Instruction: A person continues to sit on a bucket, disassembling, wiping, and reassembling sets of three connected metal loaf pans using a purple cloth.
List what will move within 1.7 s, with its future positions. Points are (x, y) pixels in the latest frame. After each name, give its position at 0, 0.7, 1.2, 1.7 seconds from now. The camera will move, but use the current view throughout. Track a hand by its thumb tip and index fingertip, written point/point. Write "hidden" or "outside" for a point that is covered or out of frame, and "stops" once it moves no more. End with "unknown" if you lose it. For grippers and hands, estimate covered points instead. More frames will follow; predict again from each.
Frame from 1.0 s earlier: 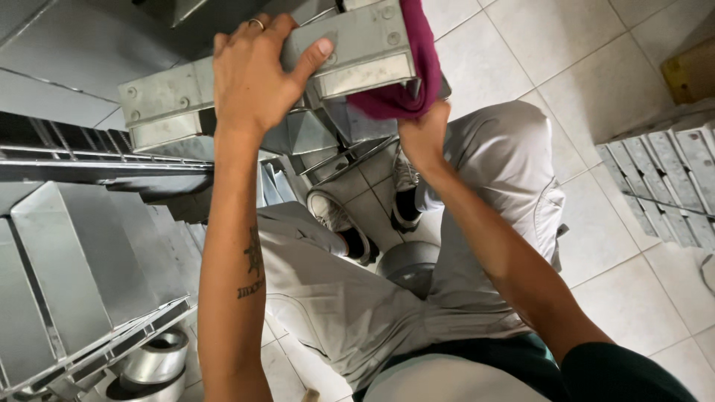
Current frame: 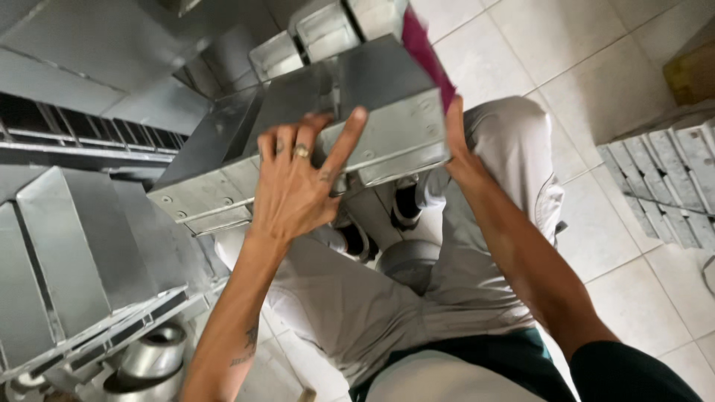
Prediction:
set of three connected metal loaf pans: (307, 125) (295, 130) (280, 150) (266, 155)
purple cloth: (429, 58) (419, 164) (403, 184) (352, 205)
left hand: (324, 188)/(355, 122) (321, 208)/(312, 178) (246, 227)/(257, 209) (255, 208)/(261, 204)
right hand: (438, 109)/(420, 104) (407, 193)/(401, 144) (390, 223)/(391, 164) (347, 221)/(327, 183)

